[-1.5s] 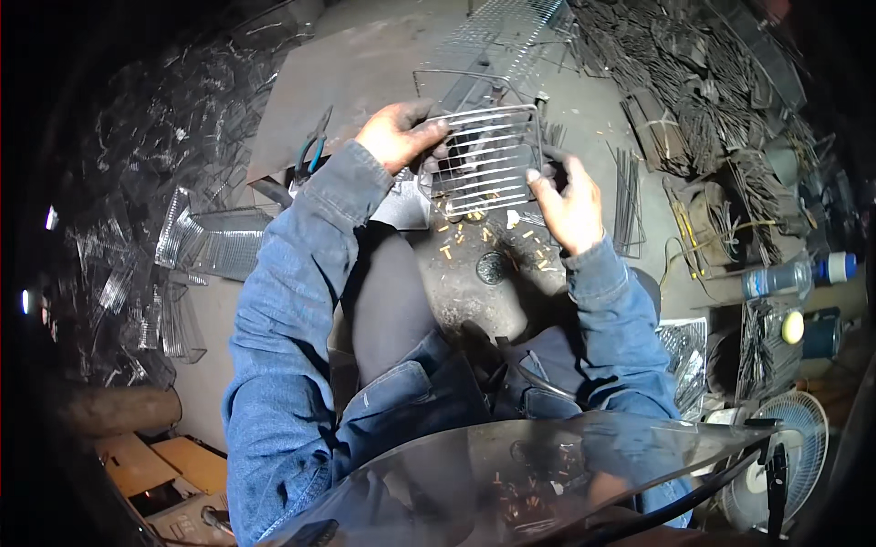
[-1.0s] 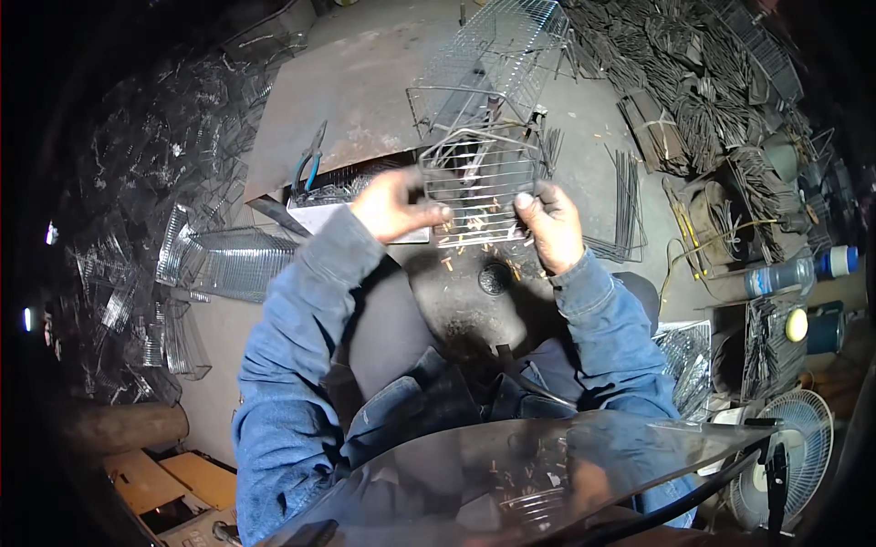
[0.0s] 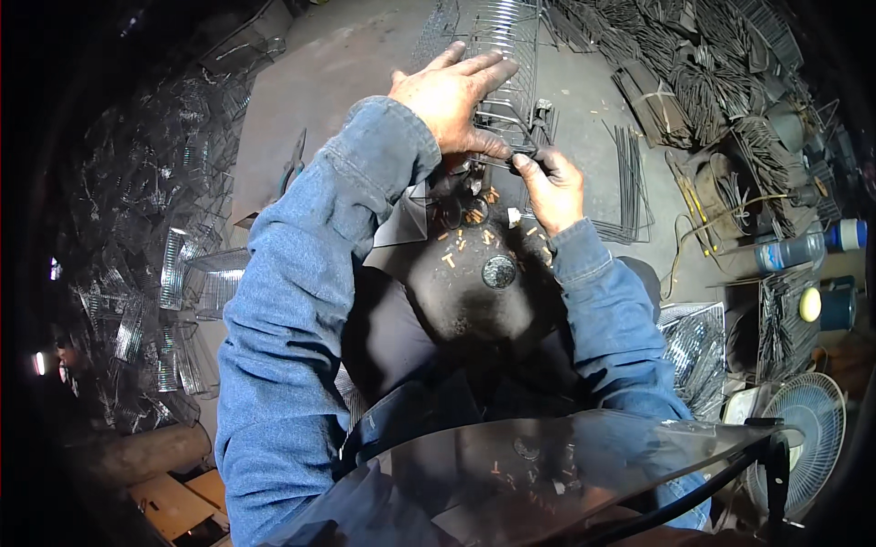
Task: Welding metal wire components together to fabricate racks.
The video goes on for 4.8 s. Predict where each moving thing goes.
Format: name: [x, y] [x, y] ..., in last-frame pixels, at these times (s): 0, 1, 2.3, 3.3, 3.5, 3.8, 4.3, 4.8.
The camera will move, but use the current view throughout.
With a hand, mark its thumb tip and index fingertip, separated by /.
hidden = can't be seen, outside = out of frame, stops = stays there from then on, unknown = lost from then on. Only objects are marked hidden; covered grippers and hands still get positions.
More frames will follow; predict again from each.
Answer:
welding torch: hidden hidden [475, 330] [611, 243] [610, 243] [609, 242] [610, 239] [605, 235]
left hand: [500, 157]/[513, 64] [505, 140]/[514, 72] [483, 139]/[497, 77] [474, 132]/[497, 72] [479, 136]/[496, 74] [473, 137]/[483, 75] [473, 136]/[484, 71] [490, 135]/[490, 62]
right hand: [520, 162]/[522, 158] [514, 158]/[518, 155] [521, 364]/[523, 358] [632, 283]/[618, 259] [629, 283]/[609, 253] [629, 283]/[611, 252] [621, 282]/[609, 247] [609, 279]/[604, 243]

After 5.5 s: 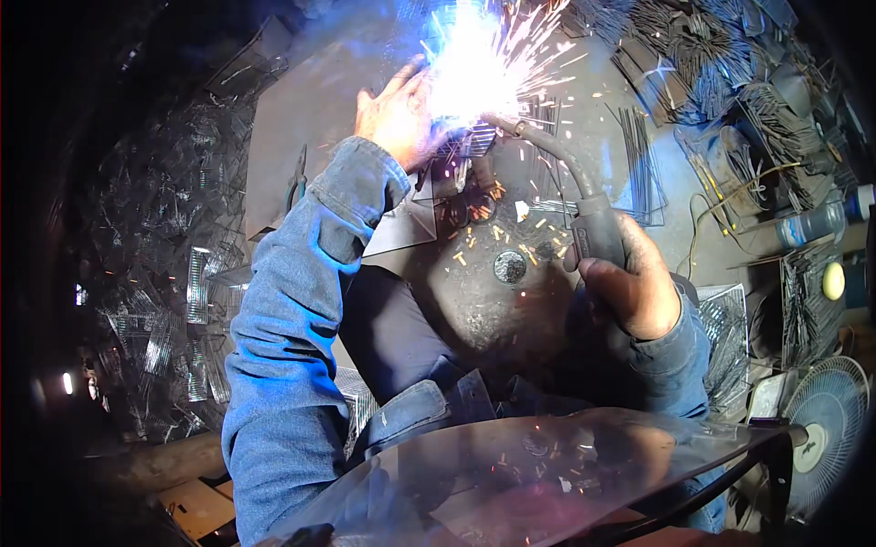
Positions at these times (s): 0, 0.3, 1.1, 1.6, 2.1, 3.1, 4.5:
small wire end panel: [496, 114] [512, 105] [534, 72] [539, 62] [538, 59] [528, 72] [548, 59]
long curved wire rack: [442, 39] [436, 33] [430, 47] [425, 43] [417, 36] [425, 41] [424, 42]
welding torch: [595, 222] [670, 175] [620, 159] [606, 181] [608, 182] [549, 194] [604, 178]
rotating metal rod jig: [472, 119] [475, 116] [469, 109] [482, 103] [482, 102] [470, 109] [494, 95]
left hand: [463, 130]/[449, 80] [482, 141]/[508, 55] [513, 98]/[560, 47] [524, 80]/[562, 34] [525, 81]/[538, 31] [509, 91]/[540, 24] [543, 65]/[537, 22]
right hand: [589, 269]/[583, 231] [661, 213]/[650, 189] [618, 176]/[605, 170] [596, 200]/[594, 189] [596, 203]/[593, 193] [562, 155]/[551, 151] [601, 200]/[591, 194]

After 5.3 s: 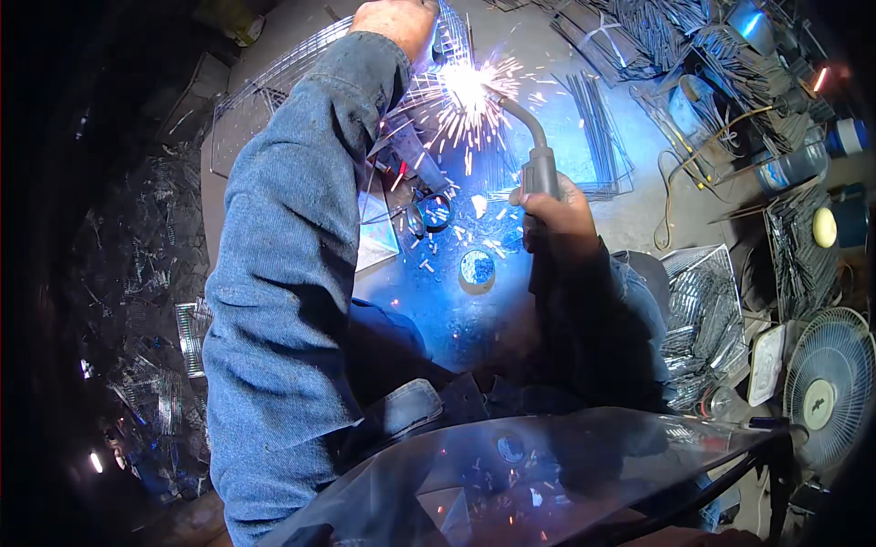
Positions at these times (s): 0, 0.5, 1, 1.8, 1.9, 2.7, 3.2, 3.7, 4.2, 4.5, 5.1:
long curved wire rack: [322, 57] [389, 62] [327, 57] [345, 62] [351, 65] [276, 138] [276, 138] [298, 133] [311, 96] [305, 105] [311, 111]
welding torch: [541, 170] [527, 183] [499, 365] [499, 365] [499, 365] [499, 365] [499, 365] [499, 365] [499, 365] [499, 365] [509, 333]
small wire end panel: hidden hidden hidden hidden hidden [487, 184] [397, 166] [402, 173] [393, 170] [376, 180] [359, 191]
rotating metal rod jig: [413, 98] [403, 101] [347, 135] [361, 141] [360, 147] [328, 192] hidden hidden hidden [332, 167] [340, 180]
left hand: [409, 33]/[426, 3] [434, 50]/outside [310, 61]/[297, 51] [354, 66]/[327, 45] [353, 71]/[332, 50] [465, 263]/[459, 207] [337, 162]/[335, 134] [356, 186]/[356, 131] [397, 162]/[366, 91] [382, 173]/[347, 102] [357, 172]/[330, 105]
right hand: [530, 197]/[527, 187] [525, 217]/[535, 200] [690, 329]/[696, 325] [701, 320]/[716, 319] [696, 321]/[708, 321] [558, 233]/[552, 224] [450, 164]/[469, 153] [449, 162]/[469, 161] [433, 168]/[452, 156] [459, 253]/[478, 237] [514, 365]/[500, 307]

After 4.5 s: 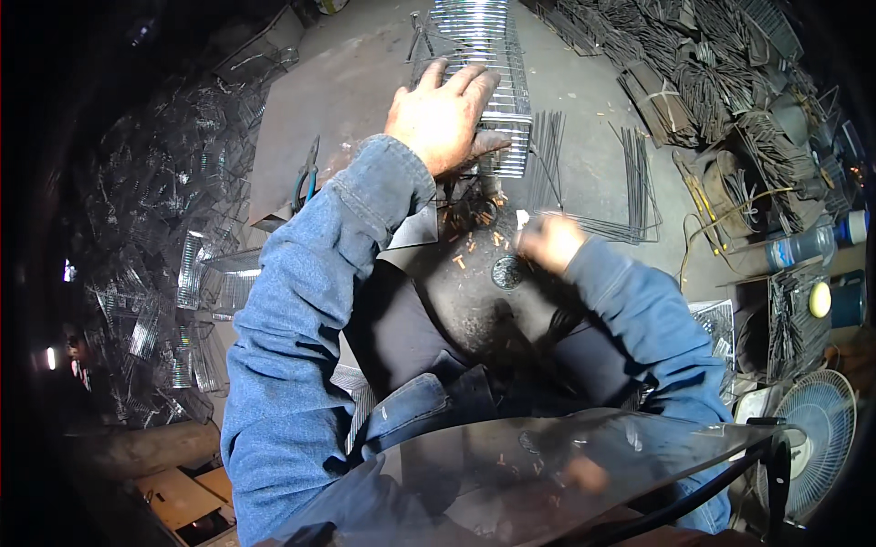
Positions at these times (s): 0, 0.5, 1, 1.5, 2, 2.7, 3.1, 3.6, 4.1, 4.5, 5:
long curved wire rack: [472, 57] [473, 65] [483, 63] [487, 68] [485, 67] [488, 94] [489, 97] [478, 98] [502, 84] [515, 46] [462, 33]
welding torch: [520, 349] [563, 312] [637, 242] [625, 247] [617, 247] [596, 266] [586, 266] [579, 268] [643, 239] [665, 183] [673, 189]
small wire end panel: [493, 145] [472, 149] [474, 149] [476, 150] [475, 149] [477, 150] [474, 147] [462, 144] [504, 146] [580, 82] [590, 68]
rotating metal rod jig: [458, 120] [459, 135] [466, 133] hidden hidden [469, 165] [470, 163] [484, 161] [499, 159] [536, 100] [563, 89]
left hand: [499, 141]/[493, 74] [476, 134]/[477, 70] [476, 135]/[479, 71] [474, 135]/[483, 75] [471, 131]/[470, 69] [465, 142]/[482, 69] [461, 142]/[478, 70] [453, 143]/[470, 71] [491, 138]/[493, 64] [548, 92]/[585, 41] [560, 85]/[608, 40]
right hand: [520, 241]/[536, 235] [558, 343]/[560, 288] [636, 297]/[624, 244] [622, 308]/[615, 251] [616, 308]/[604, 249] [598, 303]/[584, 286] [587, 308]/[572, 280] [574, 307]/[566, 272] [641, 272]/[629, 240] [651, 209]/[644, 190] [653, 217]/[656, 192]

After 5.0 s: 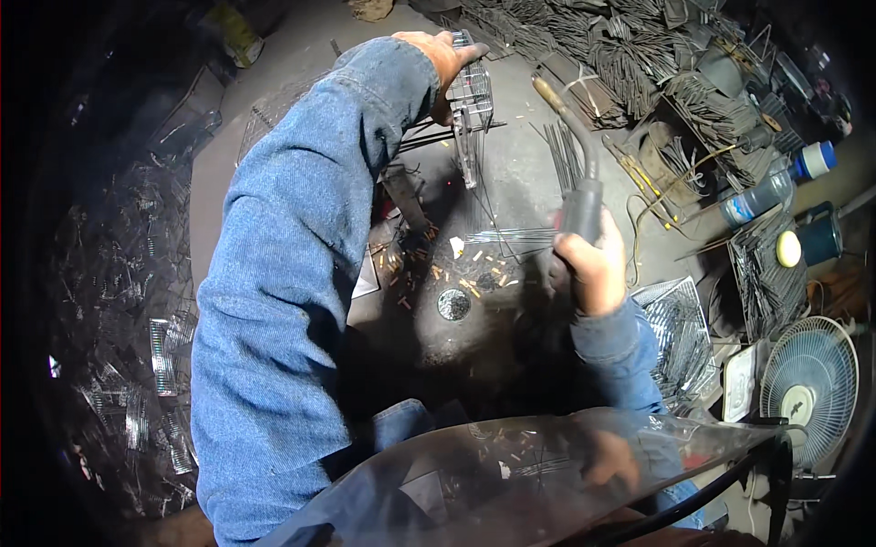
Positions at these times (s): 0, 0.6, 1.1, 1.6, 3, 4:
welding torch: [582, 205] [537, 212] [560, 222] [569, 196] [561, 180] [551, 199]
left hand: [440, 119]/[487, 50] [433, 120]/[492, 52] [438, 112]/[485, 53] [446, 91]/[484, 51] [438, 110]/[453, 68] [438, 89]/[444, 57]
right hand: [565, 241]/[566, 211] [528, 247]/[524, 220] [548, 256]/[547, 230] [566, 242]/[573, 198] [556, 223]/[557, 191] [547, 235]/[547, 210]

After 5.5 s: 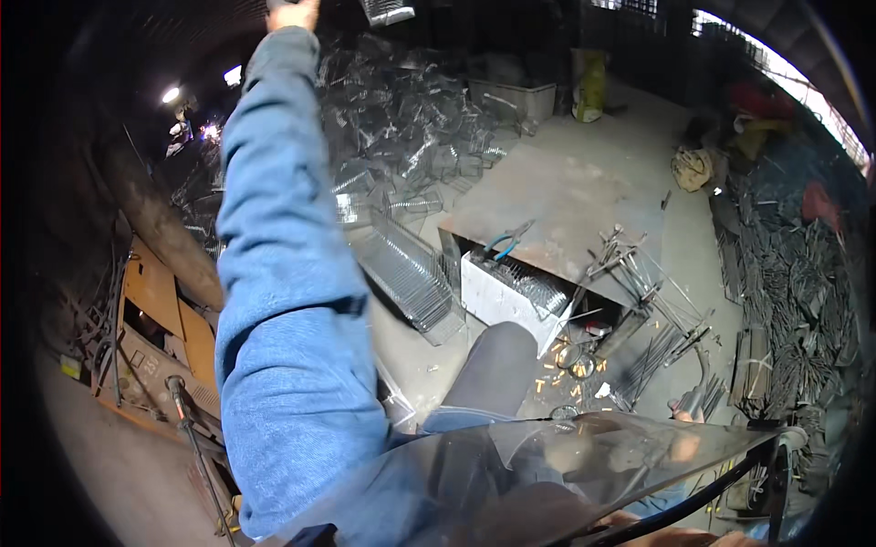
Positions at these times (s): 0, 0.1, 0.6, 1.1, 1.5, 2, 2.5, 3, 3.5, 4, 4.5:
welding torch: [688, 405] [697, 406] [623, 437] [549, 457] [528, 462] [528, 462] [528, 462] [528, 462] hidden hidden hidden
long curved wire rack: [405, 273] [405, 273] [404, 267] [419, 231] [663, 257] [686, 259] [681, 262] [666, 264] stops
rotating metal rod jig: [646, 294] [646, 294] [646, 294] [646, 294] [646, 294] [646, 294] [646, 294] [651, 314] [704, 313] [692, 305] [682, 299]
left hand: outside [347, 57]/[339, 45] [410, 313]/[414, 300] [372, 173]/[384, 167] [553, 186]/[570, 177] [630, 207]/[621, 211] [618, 238]/[615, 237] [619, 303]/[616, 297] [362, 378]/[356, 364] [326, 355]/[322, 347] [346, 299]/[351, 295]
right hand: [685, 406]/[691, 391] [686, 415]/[692, 403] [643, 491]/[648, 478] [548, 463]/[567, 440] [758, 375]/[746, 369] [759, 301]/[754, 300] [761, 300]/[762, 306] [645, 329]/[658, 326] [720, 341]/[736, 335] [715, 337]/[730, 334] [702, 341]/[715, 342]

